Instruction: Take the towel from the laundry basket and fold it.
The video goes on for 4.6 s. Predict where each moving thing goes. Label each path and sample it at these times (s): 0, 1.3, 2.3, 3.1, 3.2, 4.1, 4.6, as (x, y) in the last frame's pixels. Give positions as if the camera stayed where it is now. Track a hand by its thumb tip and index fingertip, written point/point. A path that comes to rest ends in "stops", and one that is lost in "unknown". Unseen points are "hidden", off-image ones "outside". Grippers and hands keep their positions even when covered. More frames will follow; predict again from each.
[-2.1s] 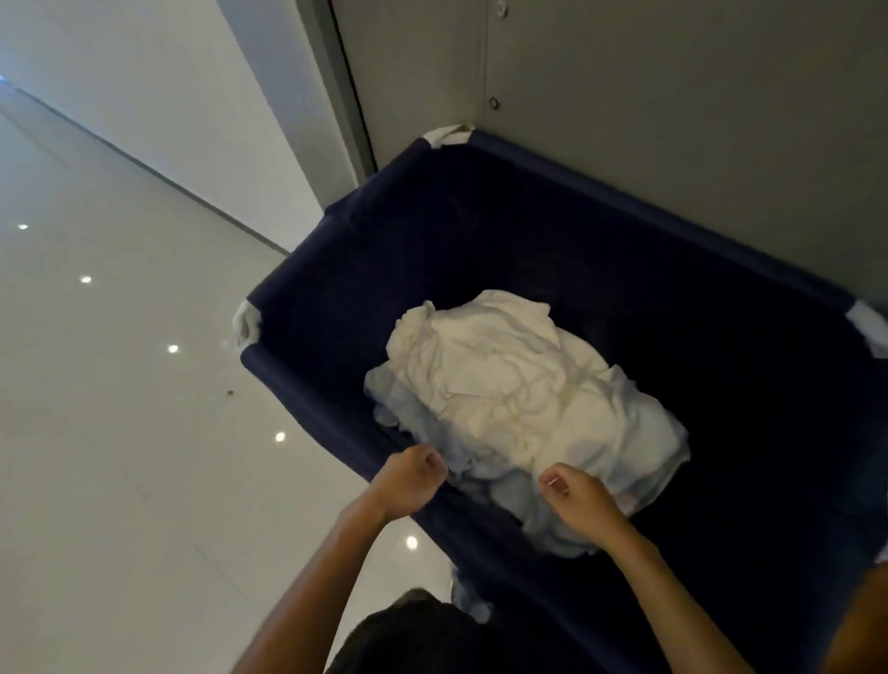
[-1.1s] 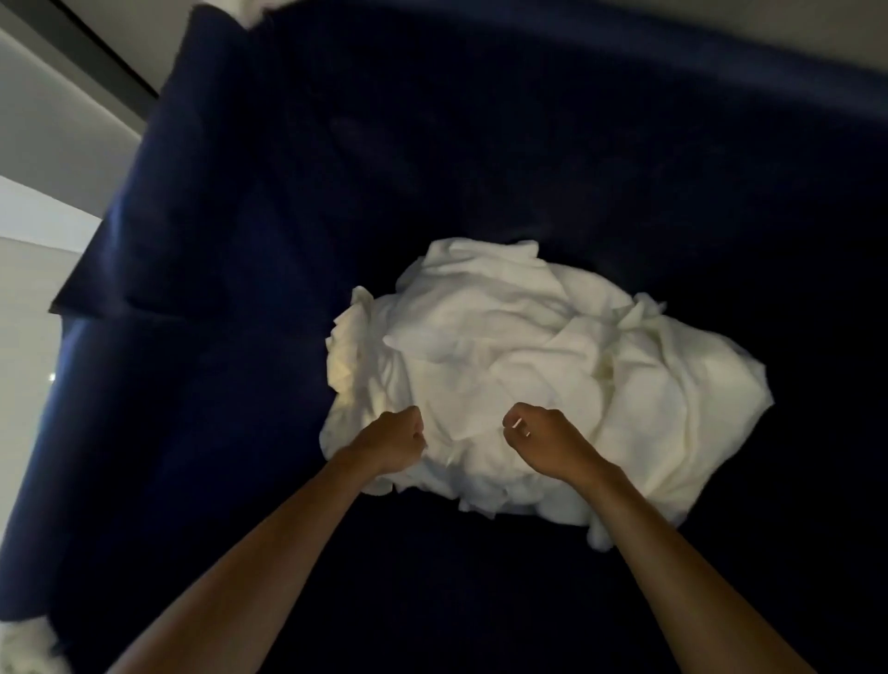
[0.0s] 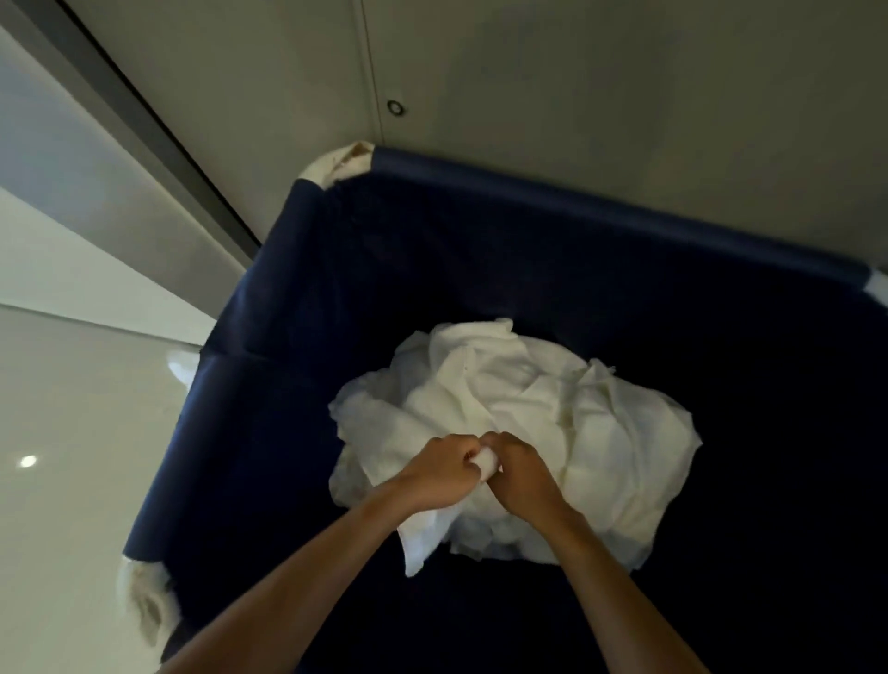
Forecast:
white towel: (433, 479) (484, 635) (552, 523) (597, 566) (585, 547) outside outside
left hand: (471, 464)/(472, 473) (487, 553)/(507, 592) (565, 377)/(592, 399) (691, 377)/(696, 413) (717, 361)/(723, 400) outside outside
right hand: (488, 467)/(477, 457) (626, 506)/(609, 487) (672, 462)/(661, 475) (667, 458)/(657, 448) (629, 474)/(613, 463) unknown

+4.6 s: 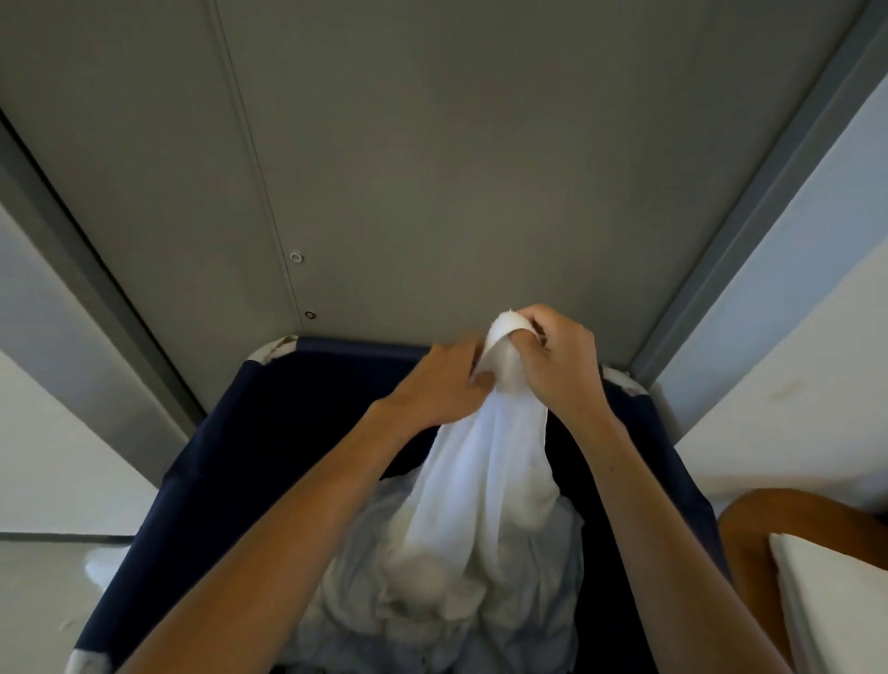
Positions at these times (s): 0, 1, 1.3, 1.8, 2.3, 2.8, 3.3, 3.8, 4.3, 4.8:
white towel: (479, 466) (454, 489) (451, 482) (442, 487) (436, 501) (427, 491) (440, 455) (448, 483) (425, 524) (406, 510)
left hand: (492, 373)/(486, 365) (454, 385)/(479, 382) (453, 373)/(448, 380) (463, 376)/(438, 380) (472, 392)/(445, 390) (467, 391)/(439, 389) (421, 326)/(392, 335) (435, 432)/(452, 384) (427, 430)/(437, 425) (362, 403)/(371, 399)
right hand: (520, 323)/(515, 338) (481, 390)/(476, 406) (489, 402)/(491, 413) (472, 410)/(465, 407) (471, 441)/(474, 446) (451, 479)/(455, 478) (499, 473)/(494, 465) (466, 434)/(460, 432) (442, 488)/(445, 474) (462, 501)/(467, 487)

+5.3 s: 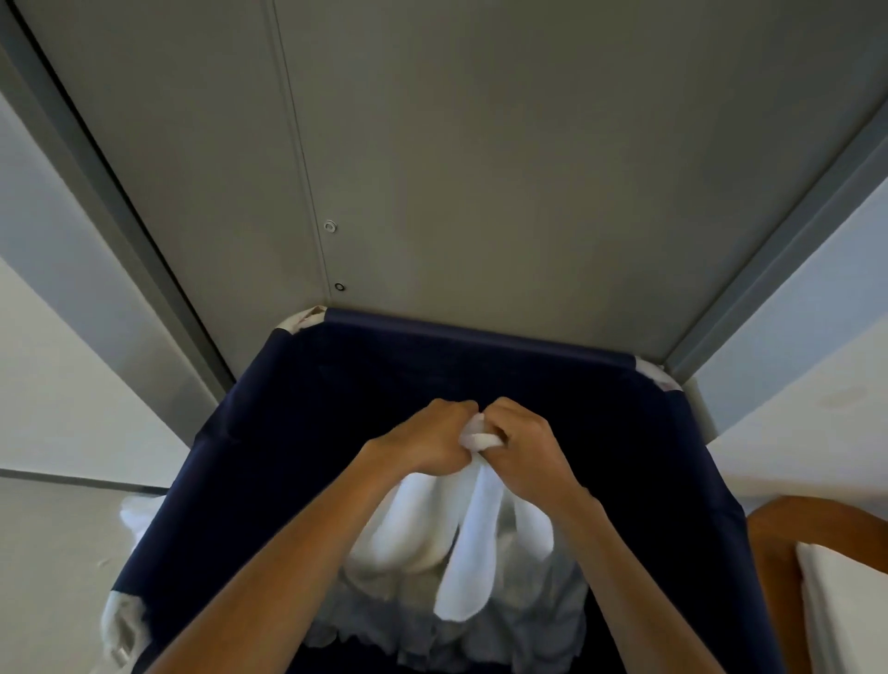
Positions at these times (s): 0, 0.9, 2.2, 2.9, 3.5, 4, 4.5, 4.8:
white towel: (451, 514) (447, 515) (456, 510) (459, 526) (468, 533) (468, 544) (470, 538) (474, 525)
left hand: (471, 449)/(478, 441) (433, 434)/(446, 441) (448, 435)/(455, 434) (483, 445)/(496, 447) (493, 474)/(505, 456) (492, 495)/(502, 474) (483, 478)/(489, 470) (479, 452)/(478, 454)
right hand: (473, 434)/(477, 442) (490, 484)/(489, 490) (511, 471)/(512, 467) (508, 450)/(506, 454) (508, 464)/(526, 466) (510, 461)/(525, 463) (523, 464)/(532, 466) (527, 458)/(526, 461)

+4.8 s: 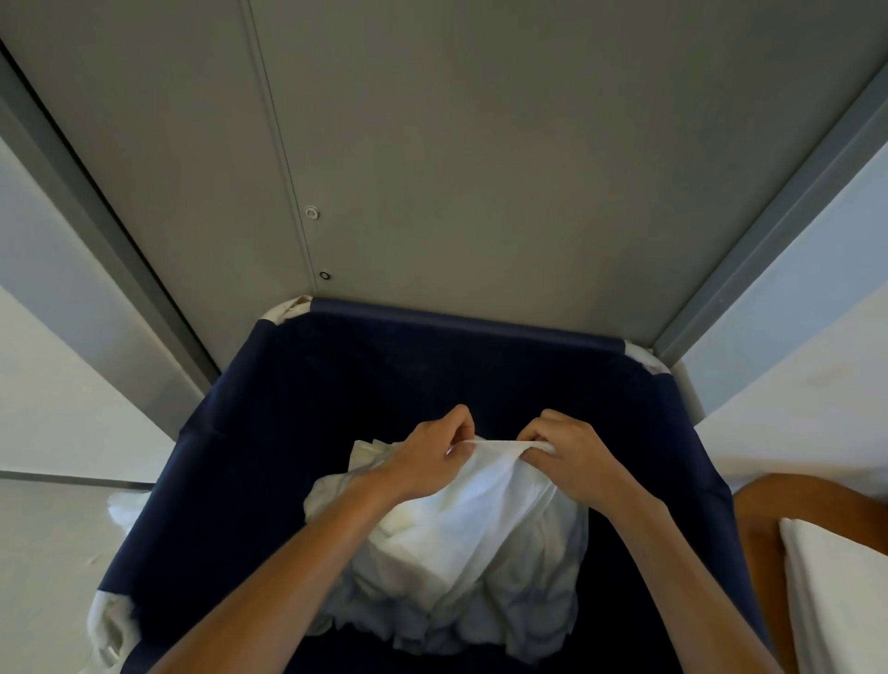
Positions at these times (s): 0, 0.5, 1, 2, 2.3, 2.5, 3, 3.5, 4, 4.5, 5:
white towel: (465, 514) (471, 527) (472, 519) (473, 517) (472, 509) (481, 491) (467, 494) (451, 496) (456, 476) (449, 497) (431, 483)
left hand: (469, 440)/(468, 443) (499, 460)/(486, 449) (474, 459)/(474, 453) (470, 455)/(458, 456) (446, 475)/(444, 474) (413, 495)/(414, 494) (459, 425)/(472, 432) (422, 456)/(416, 463) (349, 445)/(345, 463) (420, 466)/(410, 493) (429, 474)/(431, 483)
right hand: (518, 445)/(517, 449) (513, 439)/(523, 449) (523, 436)/(531, 446) (526, 439)/(529, 448) (540, 427)/(541, 439) (586, 402)/(580, 403) (492, 447)/(489, 455) (498, 435)/(504, 446) (538, 414)/(538, 422) (505, 465)/(507, 484) (424, 514)/(447, 503)

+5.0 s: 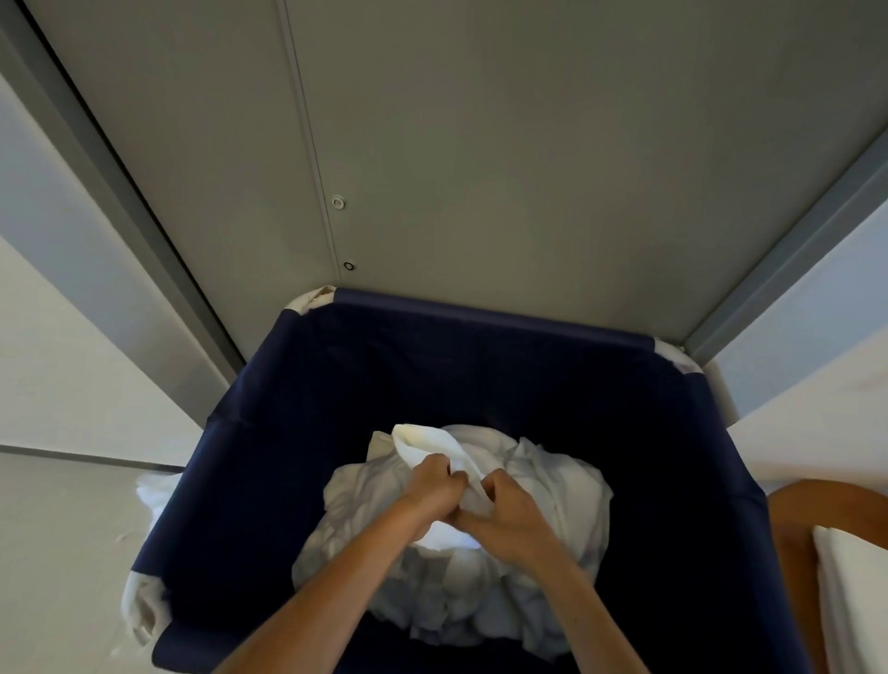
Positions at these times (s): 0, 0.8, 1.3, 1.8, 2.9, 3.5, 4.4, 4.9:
white towel: (458, 479) (478, 499) (486, 469) (456, 376) (465, 423) (475, 451) (886, 586) outside
left hand: (455, 471)/(457, 480) (384, 513)/(385, 517) (347, 410)/(372, 400) (326, 245)/(351, 227) (321, 309)/(321, 297) (384, 378)/(363, 387) (849, 331)/(792, 359) outside
right hand: (452, 511)/(475, 501) (548, 476)/(531, 459) (608, 436)/(599, 420) (682, 329)/(680, 314) (597, 413)/(619, 353) (676, 468)/(681, 452) outside outside

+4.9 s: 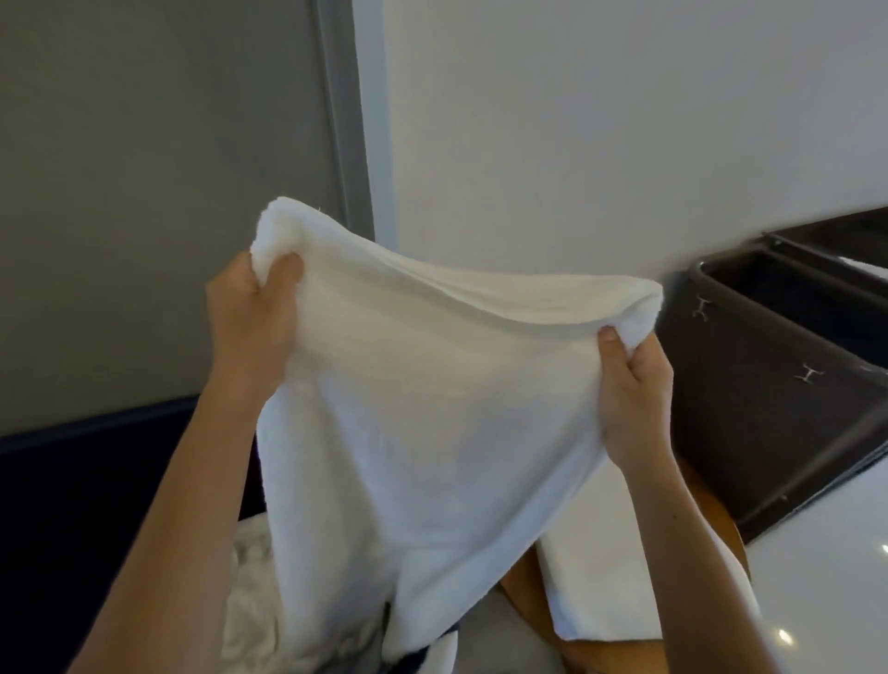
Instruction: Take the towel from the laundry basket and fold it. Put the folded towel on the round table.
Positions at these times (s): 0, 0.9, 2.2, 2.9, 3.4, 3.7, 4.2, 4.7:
white towel: (430, 417) (677, 219) (725, 492) (642, 499) (625, 514) (624, 522) (620, 533) (627, 521)
stack of folded white towels: (617, 563) (617, 563) (617, 563) (617, 563) (617, 563) (617, 563) (582, 449) (590, 441)
left hand: (291, 257)/(294, 275) (561, 143)/(568, 155) (611, 440)/(610, 453) (563, 468)/(554, 467) (603, 518)/(579, 514) (581, 524)/(537, 526) (566, 531)/(553, 537) (589, 502)/(550, 534)
right hand: (613, 324)/(605, 307) (822, 152)/(809, 151) (803, 448)/(795, 454) (699, 455)/(688, 454) (657, 506)/(651, 500) (674, 522)/(694, 513) (667, 525)/(682, 532) (675, 519)/(676, 514)

